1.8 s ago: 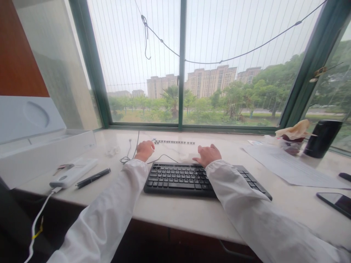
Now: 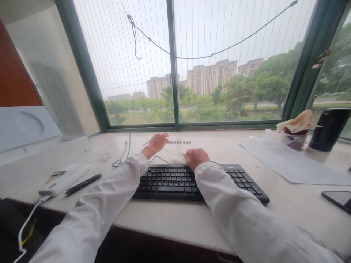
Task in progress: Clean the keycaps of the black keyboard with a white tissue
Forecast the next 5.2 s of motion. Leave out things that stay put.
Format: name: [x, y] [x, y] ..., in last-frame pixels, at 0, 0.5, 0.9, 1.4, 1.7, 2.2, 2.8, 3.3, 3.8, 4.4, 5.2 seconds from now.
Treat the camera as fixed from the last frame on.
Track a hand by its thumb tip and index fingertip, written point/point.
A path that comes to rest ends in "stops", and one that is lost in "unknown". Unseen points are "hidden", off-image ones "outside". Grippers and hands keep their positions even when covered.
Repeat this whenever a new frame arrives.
white tissue: [180, 156] [182, 154] [174, 160] [178, 161] [176, 158] [177, 158] [181, 155] [176, 154] [177, 155] [175, 157] [179, 160]
black keycap: [167, 138] [177, 148] [177, 149] [178, 149] [178, 149] hidden hidden [178, 149] stops
left hand: [168, 141]/[167, 138] [178, 151]/[180, 146] [178, 153]/[179, 145] [180, 154]/[179, 146] [178, 151]/[178, 146] [178, 150]/[176, 151] [178, 151]/[179, 149] [179, 148]/[179, 153] [178, 148]/[181, 154] [178, 148]/[175, 151] [178, 151]/[179, 153]
right hand: [184, 154]/[186, 158] [185, 142]/[183, 146] [176, 151]/[178, 150] [176, 151]/[179, 149] [178, 147]/[175, 148] [177, 147]/[176, 151] [178, 146]/[180, 148] [177, 148]/[175, 147] [178, 147]/[178, 148] [178, 145]/[176, 148] [180, 147]/[180, 150]

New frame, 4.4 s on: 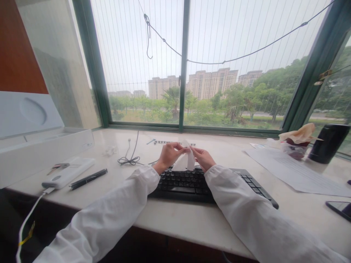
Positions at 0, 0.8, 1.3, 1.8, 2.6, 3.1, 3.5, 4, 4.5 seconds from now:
white tissue: [186, 158] [188, 161] [190, 159] [196, 155] [191, 161] stops
left hand: [189, 149]/[185, 152] [188, 152]/[188, 154] [190, 153]/[189, 150] [187, 150]/[188, 148] [183, 153]/[185, 149] [184, 153]/[184, 150] stops
right hand: [189, 146]/[184, 149] [190, 148]/[188, 152] [192, 146]/[191, 151] [201, 145]/[209, 141] [185, 154]/[184, 149] [184, 155]/[185, 152] [185, 154]/[186, 153] stops

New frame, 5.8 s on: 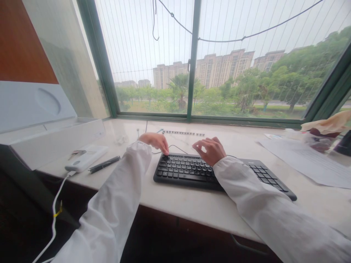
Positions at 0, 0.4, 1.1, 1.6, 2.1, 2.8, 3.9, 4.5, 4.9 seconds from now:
right hand: [194, 145]/[195, 149] [194, 146]/[195, 150] [194, 147]/[195, 150] [184, 154]/[185, 156] [174, 164]/[170, 161] [172, 160]/[173, 164] [171, 162]/[172, 165] [171, 162]/[169, 164] [171, 162]/[168, 163]

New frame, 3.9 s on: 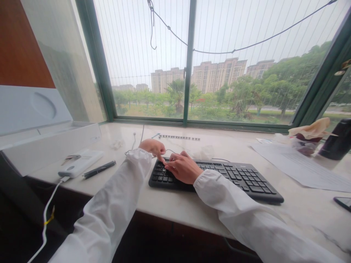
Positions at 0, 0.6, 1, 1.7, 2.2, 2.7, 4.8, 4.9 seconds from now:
left hand: [162, 164]/[159, 154] [163, 164]/[160, 157] [163, 162]/[160, 157] [163, 163]/[164, 160] [164, 165]/[161, 160] unknown
right hand: [167, 167]/[167, 170] [166, 166]/[165, 169] [167, 167]/[164, 168] [168, 165]/[165, 166] [168, 167]/[165, 168] [167, 167]/[167, 170] [203, 149]/[203, 151] [203, 147]/[202, 150]

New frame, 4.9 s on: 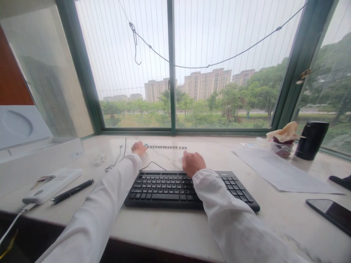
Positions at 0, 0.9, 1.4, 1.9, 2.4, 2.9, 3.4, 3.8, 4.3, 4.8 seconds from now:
white tissue: [179, 161] [166, 161] [166, 161] [168, 166] [164, 164] [166, 165] [166, 164] [167, 166] [168, 166] [169, 163]
right hand: [184, 157]/[185, 160] [172, 157]/[175, 160] [170, 159]/[174, 158] [173, 155]/[172, 157] [170, 160]/[172, 161] [171, 160]/[171, 161] [172, 158]/[172, 161] [172, 157]/[172, 159] [173, 156]/[172, 157] [173, 155]/[174, 157]

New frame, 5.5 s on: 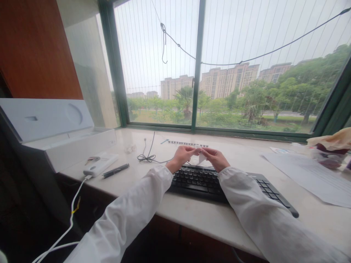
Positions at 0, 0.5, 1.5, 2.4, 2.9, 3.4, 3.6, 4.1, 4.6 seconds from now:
left hand: [201, 149]/[200, 153] [201, 148]/[199, 153] [201, 153]/[200, 150] [201, 156]/[198, 153] [201, 156]/[199, 153] [201, 154]/[199, 151] [199, 154]/[198, 152] [201, 155]/[200, 152] [202, 151]/[200, 152]

